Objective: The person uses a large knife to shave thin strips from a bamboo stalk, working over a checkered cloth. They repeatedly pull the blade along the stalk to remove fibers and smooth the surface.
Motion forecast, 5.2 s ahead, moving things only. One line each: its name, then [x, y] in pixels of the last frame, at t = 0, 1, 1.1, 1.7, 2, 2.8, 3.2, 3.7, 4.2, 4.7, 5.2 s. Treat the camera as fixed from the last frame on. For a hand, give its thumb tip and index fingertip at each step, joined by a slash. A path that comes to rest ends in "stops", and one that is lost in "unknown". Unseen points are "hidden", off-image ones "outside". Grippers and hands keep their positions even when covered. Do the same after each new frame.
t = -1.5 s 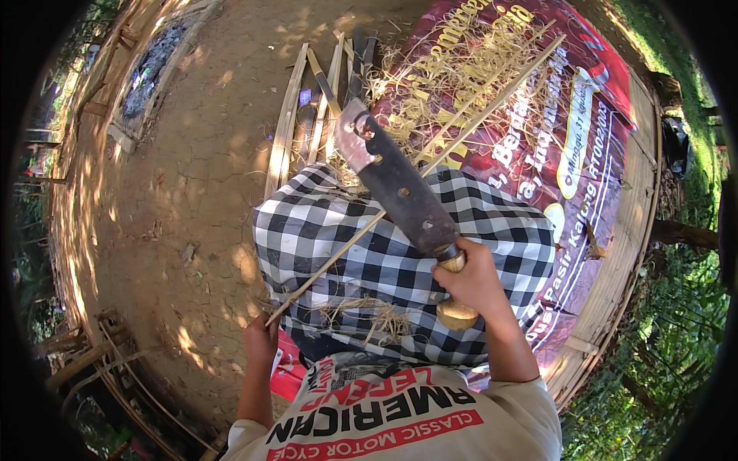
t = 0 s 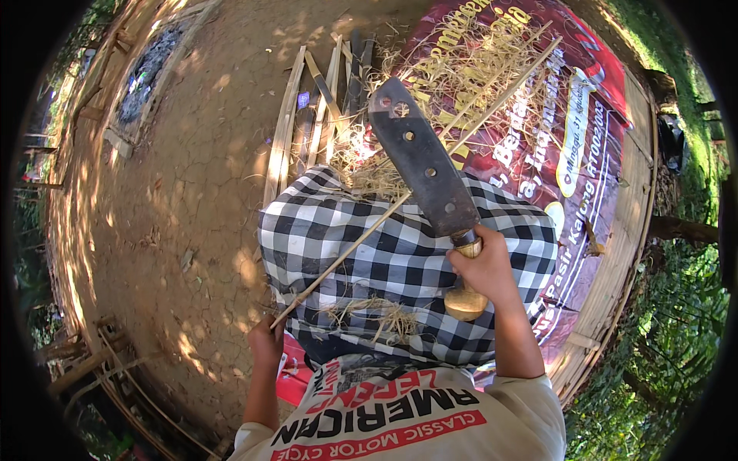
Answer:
large knife with wooden handle: [434, 184] [416, 203] [424, 200] [423, 193] [412, 192] [370, 222] [350, 238] [401, 191] [406, 188] [387, 204] [358, 226]
long bamboo strip: [408, 196] [426, 177] [420, 187] [418, 182] [418, 176] [401, 167] [395, 157] [401, 140] [401, 149] [395, 156] [398, 157]
left hand: [282, 320]/[275, 328] [280, 318]/[273, 325] [280, 319]/[273, 325] [283, 318]/[275, 325] [285, 319]/[278, 326] [294, 312]/[289, 318] [299, 308]/[293, 316] [299, 308]/[290, 318] [299, 309]/[290, 316] stops
right hand: [453, 252]/[458, 242] [443, 263]/[446, 254] [449, 260]/[452, 250] [433, 266]/[437, 255] [423, 271]/[428, 256] [405, 283]/[410, 267] [393, 288]/[395, 274] [414, 258]/[419, 247] [434, 248]/[438, 236] [415, 264]/[418, 254] [403, 279]/[406, 264]

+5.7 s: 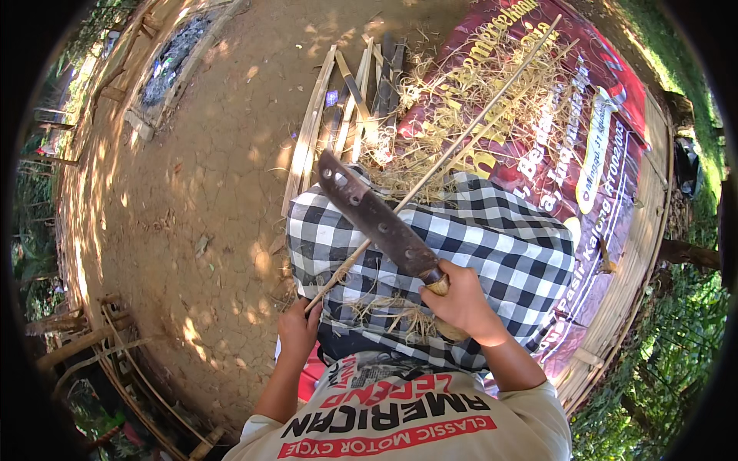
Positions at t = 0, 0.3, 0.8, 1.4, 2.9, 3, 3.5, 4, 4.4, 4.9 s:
large knife with wooden handle: [386, 230] [433, 197] [368, 279] [377, 272] [420, 218] [426, 215] [510, 139] [386, 223] [538, 109] [417, 192]
long bamboo strip: [436, 168] [448, 168] [448, 169] [421, 155] [427, 162] [427, 164] [432, 154] [430, 150] [442, 154] [425, 143]
right hand: [425, 290]/[431, 276] [455, 259]/[466, 245] [424, 298]/[419, 275] [434, 269]/[433, 255] [473, 228]/[475, 219] [480, 222]/[483, 214] [534, 192]/[540, 180] [442, 225]/[445, 215] [548, 159]/[553, 156] [466, 197]/[469, 184]

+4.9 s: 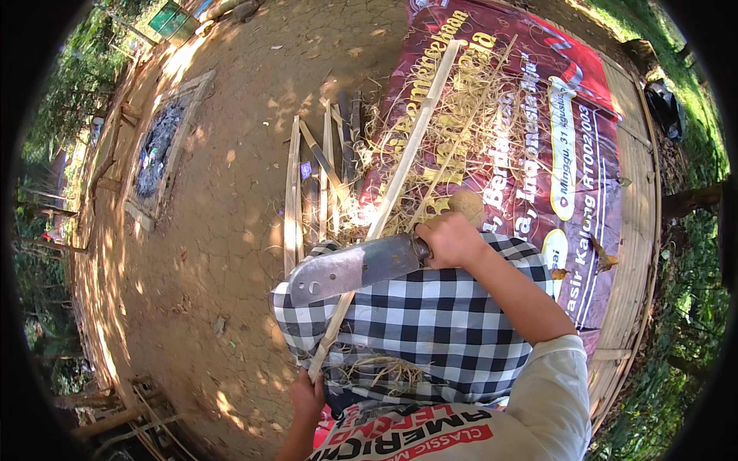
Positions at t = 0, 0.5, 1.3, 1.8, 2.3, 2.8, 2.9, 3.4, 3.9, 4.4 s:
large knife with wooden handle: [381, 259] [481, 140] [386, 220] [470, 146] [437, 172] [409, 218] [449, 162] [432, 198] [437, 157] [394, 230]
long bamboo strip: [389, 203] [409, 218] [407, 202] [406, 213] [393, 213] [395, 199] [393, 214] [389, 218] [378, 196] [388, 205]
left hand: [321, 375]/[313, 373] [317, 375]/[305, 372] [316, 374]/[305, 367] [313, 369]/[304, 366] [312, 371]/[302, 369] [309, 370]/[302, 374] [311, 368]/[301, 373] [310, 366]/[300, 371] [312, 363]/[305, 368] [320, 370]/[310, 373]
right hand: [429, 252]/[428, 239] [497, 180]/[503, 177] [438, 228]/[439, 212] [500, 182]/[504, 174] [483, 188]/[485, 179] [458, 208]/[461, 198] [482, 187]/[487, 180] [476, 194]/[477, 181] [470, 192]/[477, 182] [440, 231]/[439, 215]

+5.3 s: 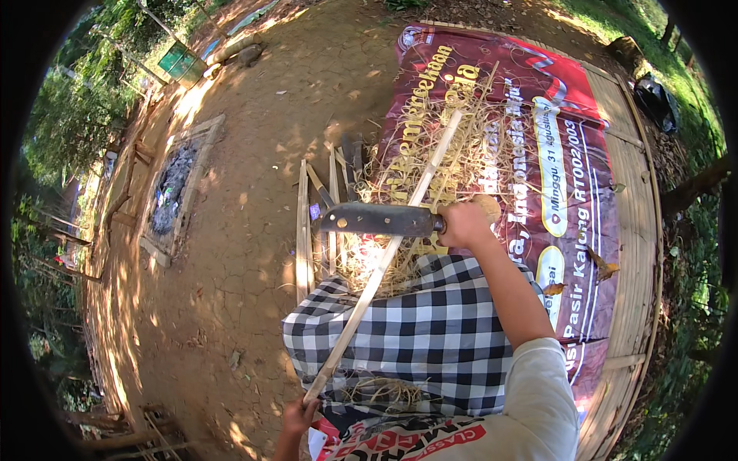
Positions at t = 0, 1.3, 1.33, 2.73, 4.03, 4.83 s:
large knife with wooden handle: [401, 221] [388, 224] [390, 224] [414, 238] [426, 267] [412, 260]
long bamboo strip: [389, 255] [378, 251] [380, 252] [420, 258] [419, 262] [420, 234]
left hand: [318, 402]/[312, 399] [321, 401]/[312, 397] [321, 400]/[312, 397] [332, 392]/[321, 395] [329, 392]/[319, 395] [325, 388]/[318, 392]
right hand: [444, 229]/[445, 219] [432, 240]/[434, 229] [434, 240]/[435, 229] [434, 299]/[439, 293] [446, 326]/[449, 314] [424, 331]/[426, 323]

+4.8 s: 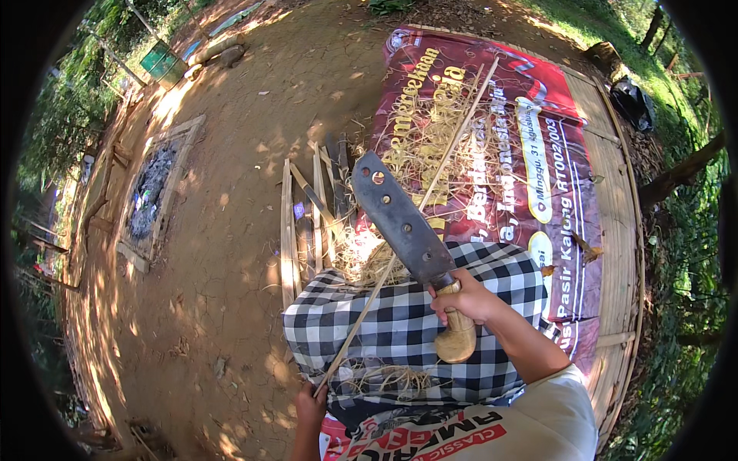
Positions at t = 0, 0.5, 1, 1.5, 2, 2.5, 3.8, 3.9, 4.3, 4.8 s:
large knife with wooden handle: [416, 242] [394, 273] [401, 273] [392, 290] [390, 298] [383, 317] [361, 334] [360, 333] [379, 304] [381, 286]
long bamboo strip: [412, 226] [407, 245] [408, 241] [419, 250] [419, 249] [425, 255] [423, 242] [419, 241] [406, 247] [377, 223]
left hand: [325, 387]/[318, 392] [323, 390]/[315, 393] [325, 389]/[317, 393] [322, 390]/[314, 394] [329, 388]/[317, 393] [332, 388]/[319, 395] [331, 387]/[320, 391] [330, 387]/[320, 392] [331, 387]/[321, 392] [328, 369]/[324, 374]
right hand: [433, 311]/[434, 304] [426, 327]/[427, 319] [421, 332]/[422, 323] [426, 347]/[425, 338] [415, 356]/[415, 347] [418, 366]/[418, 357] [403, 377]/[403, 371] [403, 377]/[402, 370] [407, 361]/[407, 354] [404, 351]/[404, 343]

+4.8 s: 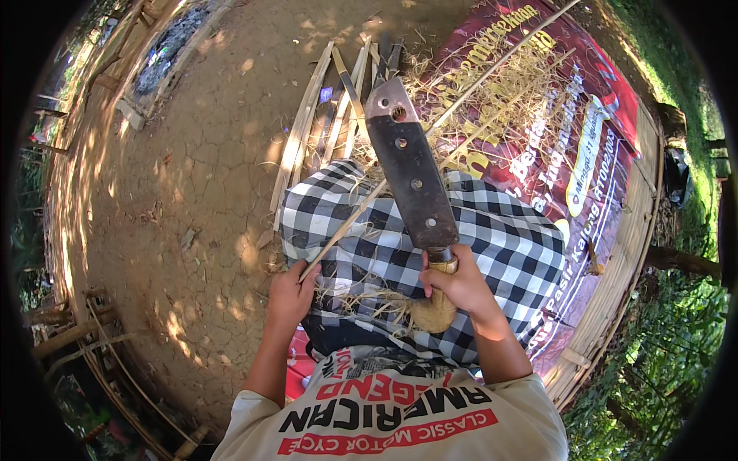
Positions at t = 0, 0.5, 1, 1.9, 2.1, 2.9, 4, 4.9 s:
large knife with wooden handle: [420, 196] [411, 204] [376, 232] [398, 212] [375, 238] stops
long bamboo strip: [431, 129] [435, 135] [437, 139] [435, 132] [435, 138] [431, 135] [422, 137] [421, 144]
left hand: [316, 270]/[309, 275] [317, 267]/[308, 271] [316, 264]/[308, 268] [318, 260]/[308, 267] [317, 262]/[307, 268] [318, 259]/[308, 268] [319, 258]/[308, 268] [334, 253]/[318, 260]
right hand: [417, 278]/[421, 270] [411, 283]/[413, 271] [401, 294]/[402, 283] [407, 291]/[406, 280] [401, 302]/[400, 292] [406, 304]/[399, 290] [404, 307]/[398, 295] [409, 304]/[401, 294]

